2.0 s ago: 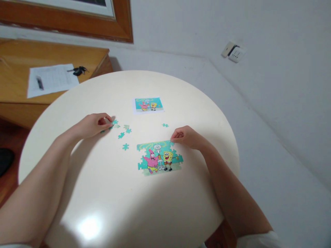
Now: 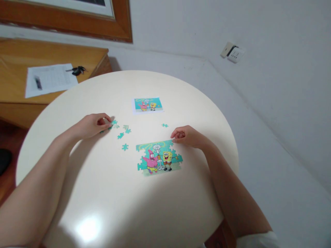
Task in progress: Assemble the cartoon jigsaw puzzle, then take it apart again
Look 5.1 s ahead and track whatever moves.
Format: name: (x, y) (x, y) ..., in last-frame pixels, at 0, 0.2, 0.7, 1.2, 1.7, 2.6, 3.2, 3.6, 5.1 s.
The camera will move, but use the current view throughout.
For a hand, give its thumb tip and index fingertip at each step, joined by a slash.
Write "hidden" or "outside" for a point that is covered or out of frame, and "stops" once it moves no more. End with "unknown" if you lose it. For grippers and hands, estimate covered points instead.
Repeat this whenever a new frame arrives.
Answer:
left hand: (111, 125)/(110, 125) (112, 125)/(111, 125) (108, 124)/(112, 124) (106, 123)/(112, 123) (104, 121)/(113, 120) (123, 130)/(126, 126) (104, 115)/(102, 121) (99, 122)/(106, 121) (132, 136)/(125, 136)
right hand: (173, 141)/(172, 140) (172, 141)/(172, 140) (175, 127)/(176, 128) (174, 127)/(174, 129) (173, 128)/(173, 130) (173, 130)/(172, 132) stops

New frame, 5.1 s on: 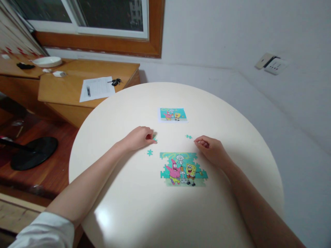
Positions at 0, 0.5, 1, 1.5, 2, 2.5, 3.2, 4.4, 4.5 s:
small turquoise jigsaw piece: (155, 139) (156, 141) (156, 141) (159, 142) (160, 139) (164, 142) (174, 148) (201, 154) (201, 155)
left hand: (156, 142)/(150, 142) (154, 141)/(157, 140) (153, 141)/(155, 140) (156, 143)/(155, 144) (158, 139)/(157, 141) (162, 142)/(163, 142) (172, 150)/(170, 150) (165, 142)/(163, 145) (165, 142)/(163, 145)
right hand: (197, 143)/(195, 145) (198, 144)/(194, 144) (197, 144)/(194, 144) (197, 144)/(194, 145) (196, 144)/(193, 144) (192, 140)/(189, 140) (175, 150)/(170, 148) (199, 154)/(201, 153) (199, 154)/(201, 154)

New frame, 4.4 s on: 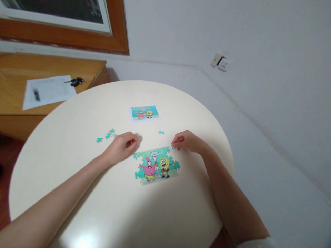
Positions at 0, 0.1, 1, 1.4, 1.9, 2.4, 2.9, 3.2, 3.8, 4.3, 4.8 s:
partly assembled cartoon jigsaw puzzle: (156, 165) (156, 165) (156, 165) (156, 165) (156, 165) (156, 165) (156, 165) (156, 165) (153, 153) stops
small turquoise jigsaw piece: (173, 147) (173, 148) (171, 147) (170, 148) (170, 148) (170, 149) (170, 149) (169, 149) (168, 141) stops
left hand: (138, 142)/(137, 146) (138, 142)/(137, 146) (137, 142)/(136, 146) (137, 142)/(136, 146) (137, 142)/(136, 145) (136, 141)/(136, 146) (150, 158)/(151, 157) (160, 189)/(172, 177) (151, 167)/(163, 162) (123, 136)/(129, 137) (118, 134)/(123, 136)
right hand: (172, 147)/(174, 146) (172, 147)/(174, 147) (171, 148)/(172, 146) (171, 148)/(173, 147) (168, 150)/(172, 148) (167, 140)/(173, 142) (171, 132)/(176, 135) stops

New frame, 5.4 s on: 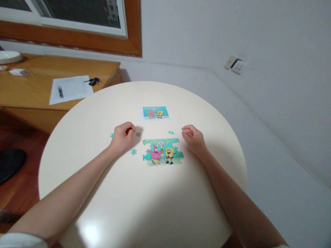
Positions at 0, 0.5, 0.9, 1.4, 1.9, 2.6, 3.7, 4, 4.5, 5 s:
left hand: (131, 132)/(135, 133) (131, 131)/(134, 133) (129, 131)/(133, 132) (124, 127)/(127, 128) (121, 126)/(125, 127) (120, 126)/(123, 127) (122, 126)/(124, 128) (122, 126)/(125, 128) (122, 126)/(125, 129) (165, 162)/(172, 150)
right hand: (183, 133)/(182, 131) (183, 133)/(182, 131) (183, 133)/(182, 131) (184, 132)/(182, 130) (183, 134)/(180, 131) (183, 135)/(178, 131) (173, 134)/(171, 127) (170, 134)/(169, 129) (171, 130)/(170, 130) (173, 127)/(171, 127)

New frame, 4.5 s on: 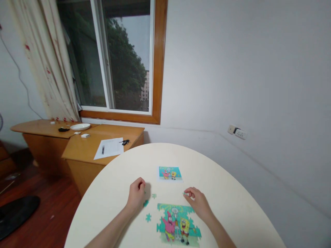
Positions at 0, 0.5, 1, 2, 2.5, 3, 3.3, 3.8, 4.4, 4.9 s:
partly assembled cartoon jigsaw puzzle: (177, 223) (177, 222) (174, 209) (172, 205) stops
small turquoise jigsaw piece: (190, 209) (191, 209) (186, 197) (183, 195) stops
left hand: (142, 185)/(144, 188) (181, 242)/(188, 224) (181, 227)/(182, 207) (177, 221)/(179, 207) stops

